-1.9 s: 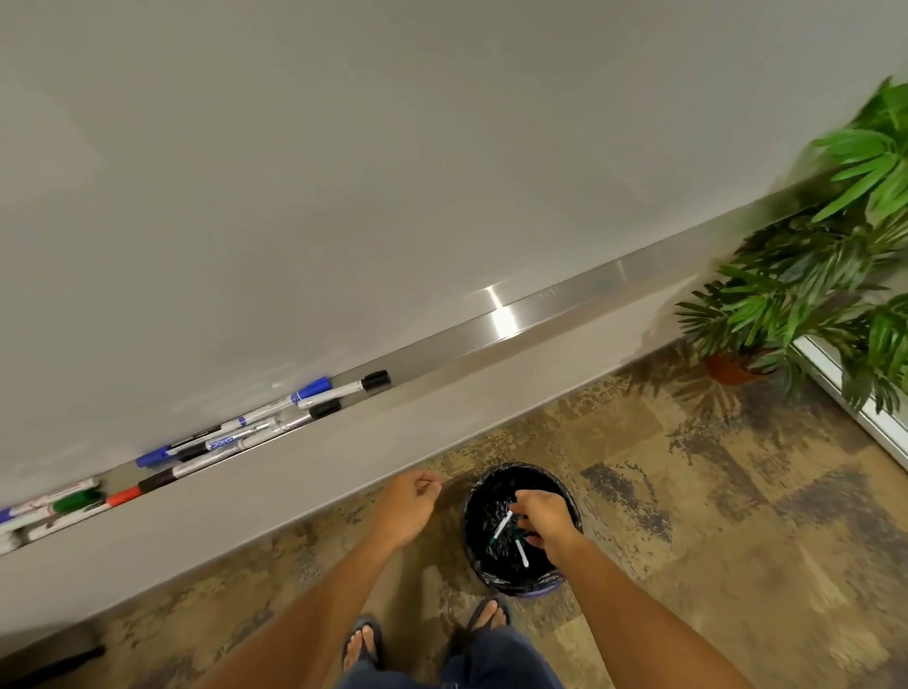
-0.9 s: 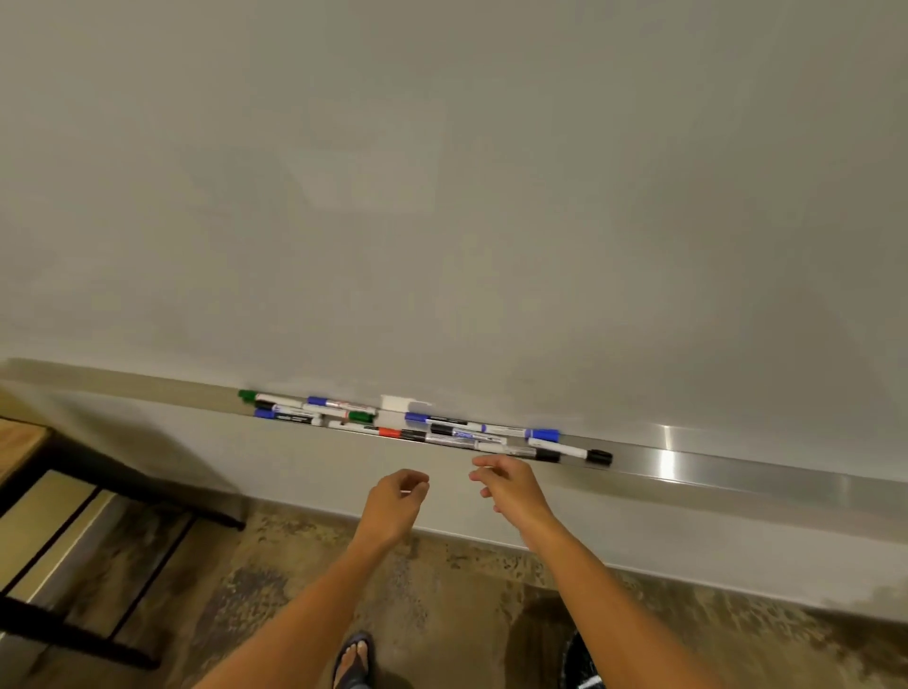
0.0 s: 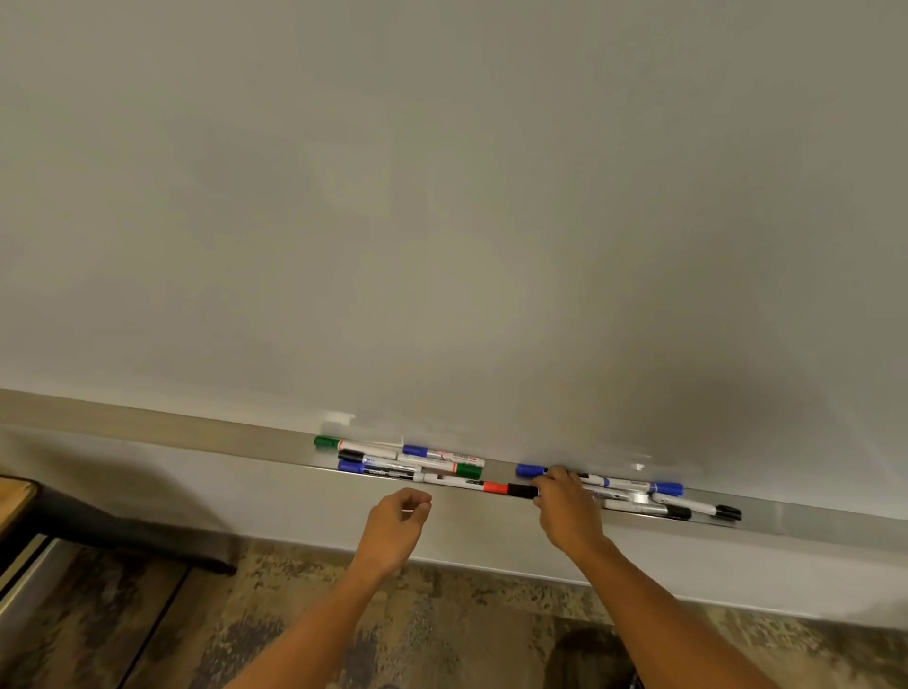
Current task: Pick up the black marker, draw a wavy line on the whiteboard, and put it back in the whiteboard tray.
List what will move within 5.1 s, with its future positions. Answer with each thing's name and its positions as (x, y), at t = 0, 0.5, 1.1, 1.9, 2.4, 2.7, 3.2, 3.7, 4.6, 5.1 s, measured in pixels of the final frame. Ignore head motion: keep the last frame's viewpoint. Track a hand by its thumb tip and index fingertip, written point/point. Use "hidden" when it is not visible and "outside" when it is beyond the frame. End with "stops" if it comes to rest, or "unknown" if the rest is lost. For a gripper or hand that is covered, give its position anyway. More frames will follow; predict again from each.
black marker with silver barrel and red label: (538, 493) (549, 479) (540, 476) (519, 313) outside outside hidden outside outside outside
round black marker cap: (522, 492) (526, 473) (520, 476) (482, 307) outside outside outside outside outside outside
left hand: (424, 504)/(429, 495) (451, 478)/(457, 462) (525, 479)/(514, 465) (489, 312)/(460, 299) outside outside outside outside outside outside
right hand: (535, 496)/(533, 483) (546, 481)/(532, 469) (534, 482)/(520, 460) (504, 316)/(511, 330) outside unknown

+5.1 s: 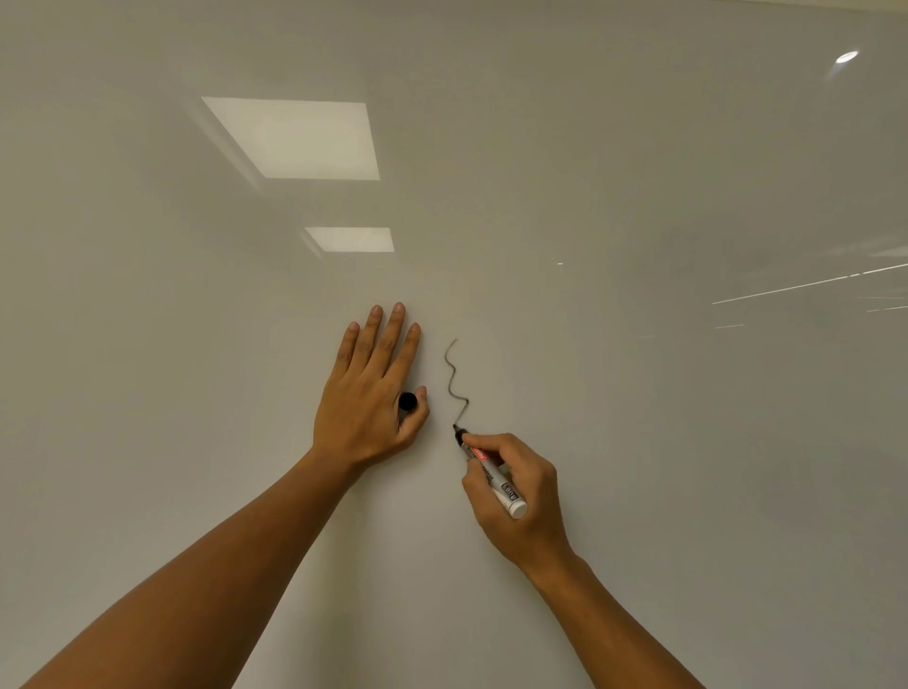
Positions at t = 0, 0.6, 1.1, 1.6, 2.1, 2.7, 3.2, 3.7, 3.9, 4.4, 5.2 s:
black marker with silver barrel and red label: (491, 473) (506, 533) (531, 561) (544, 650) outside outside outside outside outside outside outside
round black marker cap: (407, 402) (404, 404) (400, 405) (386, 487) outside outside outside outside outside outside outside
left hand: (420, 387)/(408, 322) (418, 391)/(407, 326) (408, 400)/(416, 343) (385, 482)/(401, 430) outside outside outside outside outside outside outside
right hand: (475, 464)/(468, 444) (483, 521)/(475, 500) (508, 539)/(499, 515) (533, 612)/(501, 609) outside outside outside outside outside outside outside

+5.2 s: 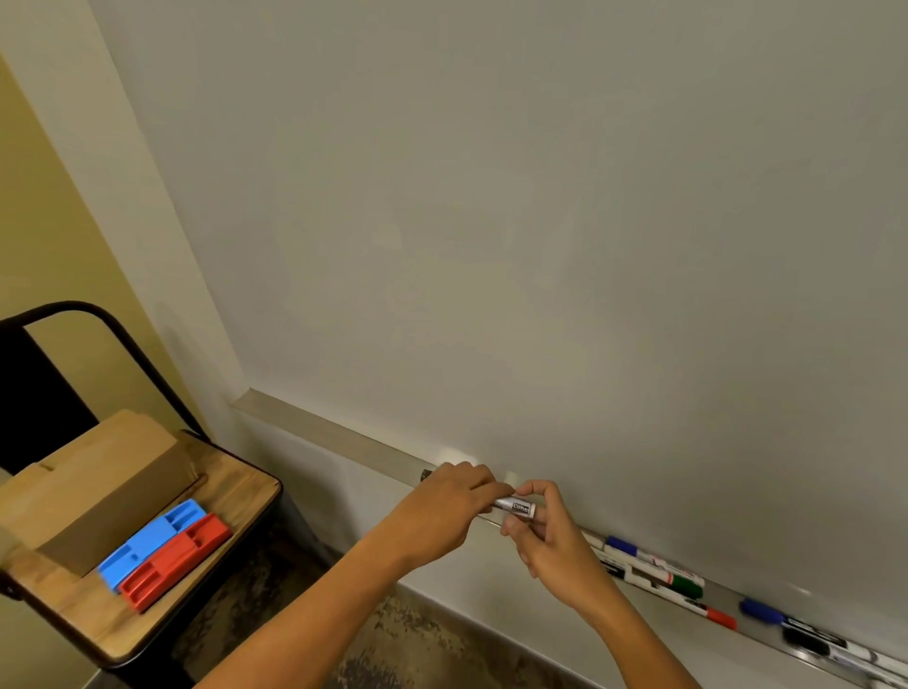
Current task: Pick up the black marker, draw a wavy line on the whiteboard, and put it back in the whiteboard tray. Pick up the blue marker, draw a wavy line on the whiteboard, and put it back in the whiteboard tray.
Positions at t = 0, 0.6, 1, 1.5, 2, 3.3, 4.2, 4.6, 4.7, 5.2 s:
black marker with silver barrel and red label: (497, 501) (364, 436) (336, 427) (332, 437) (335, 443) (335, 443) (335, 443) (335, 443) (335, 443) hidden
blue marker with white barrel and black label: (589, 561) (589, 561) (589, 561) (589, 561) (589, 561) (558, 548) (613, 518) (657, 494) (674, 485) (770, 411)
round black marker cap: (427, 476) (330, 421) (306, 412) (307, 426) (314, 433) (314, 433) (314, 433) (314, 433) (314, 433) hidden
blue marker cap: (558, 547) (558, 547) (558, 547) (558, 547) (558, 547) (527, 532) hidden hidden hidden hidden
left hand: (471, 498)/(505, 483) (358, 448)/(390, 439) (340, 438)/(361, 433) (364, 460)/(376, 449) (500, 513)/(499, 506) (508, 553)/(511, 543) (608, 517)/(583, 533) (654, 476)/(631, 489) (664, 471)/(638, 483) (676, 349)/(643, 377)
right hand: (502, 518)/(510, 491) (480, 510)/(476, 492) (519, 535)/(513, 521) (539, 558)/(528, 545) (594, 585)/(602, 562) (561, 554)/(561, 537) (600, 526)/(591, 520) (657, 495)/(635, 493) (662, 483)/(642, 488) (772, 406)/(726, 384)

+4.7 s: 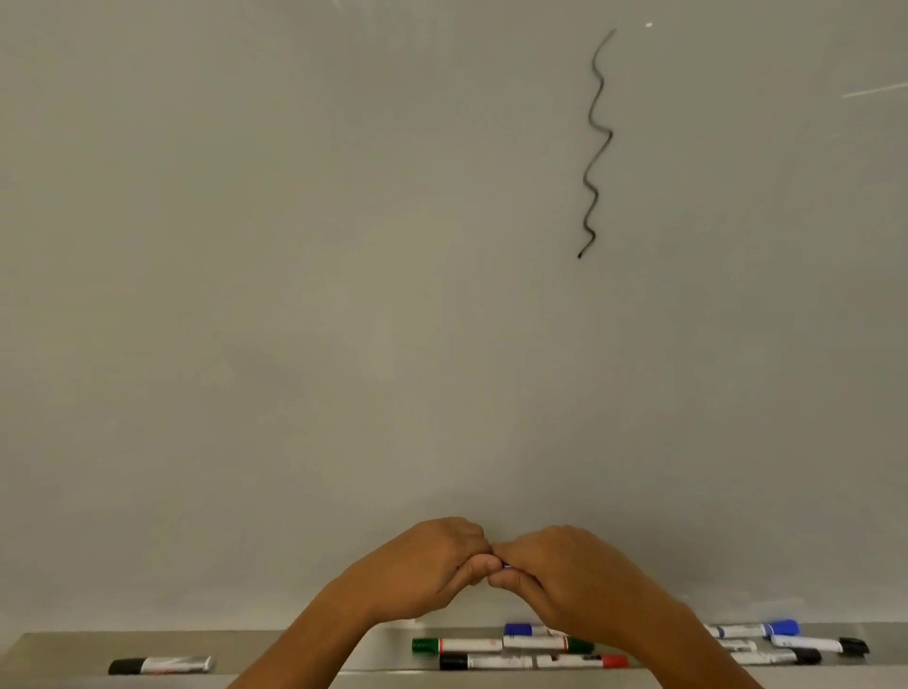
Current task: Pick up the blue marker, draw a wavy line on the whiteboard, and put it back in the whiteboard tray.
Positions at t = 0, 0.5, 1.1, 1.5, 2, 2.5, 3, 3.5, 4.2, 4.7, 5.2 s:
blue marker with white barrel and black label: (505, 564) (537, 479) (629, 341) (697, 203) (648, 102) (626, 88) (600, 184) (602, 254) (589, 329) (565, 431) (495, 514)
blue marker cap: hidden hidden (434, 278) (473, 168) (480, 170) (480, 173) (482, 174) (477, 176) (472, 179) (419, 277) (372, 453)
left hand: (496, 553)/(485, 572) (462, 448)/(452, 476) (453, 256)/(422, 299) (493, 140)/(484, 57) (494, 148)/(486, 55) (499, 151)/(486, 56) (497, 152)/(486, 56) (495, 155)/(484, 59) (488, 164)/(486, 68) (428, 276)/(462, 215) (364, 453)/(416, 419)
right hand: (489, 570)/(489, 575) (540, 472)/(507, 464) (621, 314)/(586, 289) (616, 208)/(657, 169) (625, 81)/(615, 76) (604, 82)/(607, 43) (586, 177)/(576, 149) (584, 255)/(573, 225) (575, 325)/(571, 296) (534, 430)/(531, 411) (489, 524)/(472, 496)

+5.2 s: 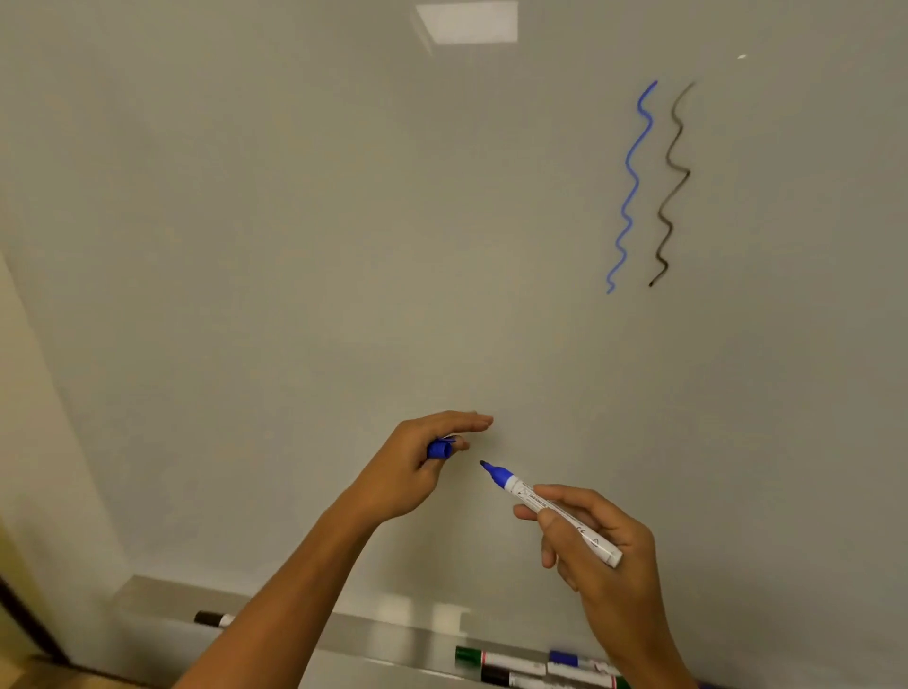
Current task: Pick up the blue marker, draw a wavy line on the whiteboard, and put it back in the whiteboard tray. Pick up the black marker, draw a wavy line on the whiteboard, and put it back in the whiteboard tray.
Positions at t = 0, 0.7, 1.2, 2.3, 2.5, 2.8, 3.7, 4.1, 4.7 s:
blue marker with white barrel and black label: (553, 514) (473, 565) (464, 583) (395, 602) (361, 605) (311, 600) (274, 618) stops
blue marker cap: (440, 449) (417, 543) (415, 572) hidden hidden hidden (246, 602) (253, 608) (253, 608)
left hand: (432, 448)/(482, 422) (427, 550)/(465, 519) (419, 525)/(450, 511) (375, 597)/(397, 588) (340, 600)/(361, 590) (301, 600)/(322, 592) (282, 651)/(304, 624) (388, 648)/(402, 632) (483, 680)/(499, 665)
right hand: (547, 523)/(532, 496) (471, 578)/(464, 549) (458, 588)/(452, 577) (396, 605)/(409, 574) (394, 606)/(406, 573) (392, 612)/(397, 589) (441, 651)/(441, 636) (522, 670)/(518, 642) outside

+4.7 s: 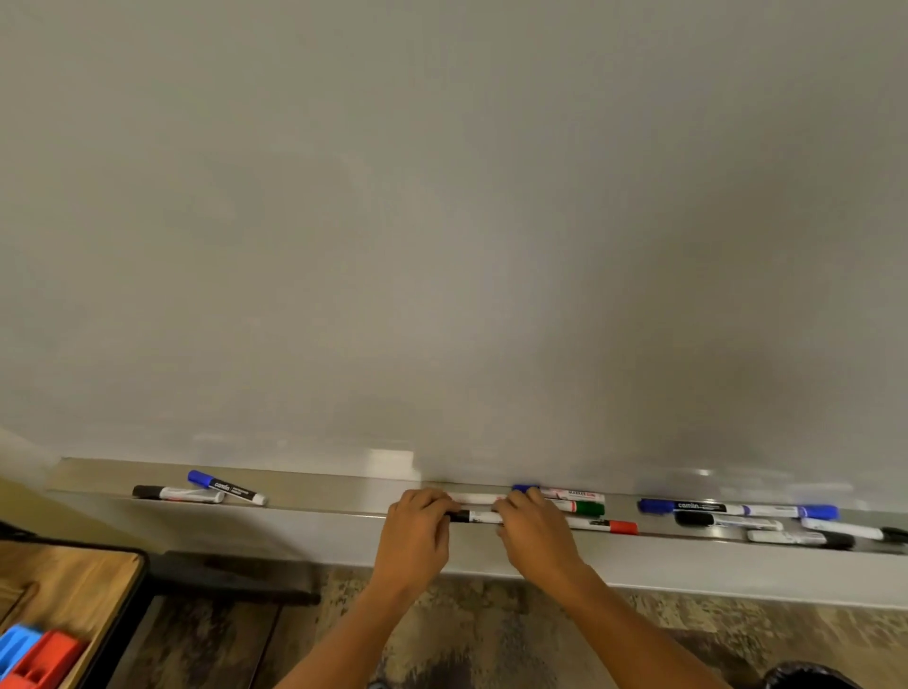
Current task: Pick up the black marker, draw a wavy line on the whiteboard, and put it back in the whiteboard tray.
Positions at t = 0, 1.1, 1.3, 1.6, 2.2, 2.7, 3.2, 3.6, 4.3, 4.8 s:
black marker with white barrel: (491, 517) (484, 558) (482, 584) (504, 628) (596, 572) (822, 452) outside hidden hidden hidden
black marker cap: (458, 516) (463, 549) (461, 571) (463, 604) (449, 515) (567, 272) outside outside outside outside
left hand: (445, 523)/(460, 508) (480, 555)/(478, 547) (474, 582)/(469, 572) (473, 612)/(470, 613) (483, 473)/(439, 520) (601, 202)/(511, 316) outside outside outside outside
right hand: (502, 542)/(500, 524) (482, 568)/(464, 544) (477, 592)/(463, 568) (504, 636)/(481, 596) (586, 561)/(563, 503) (788, 437)/(739, 426) outside unknown

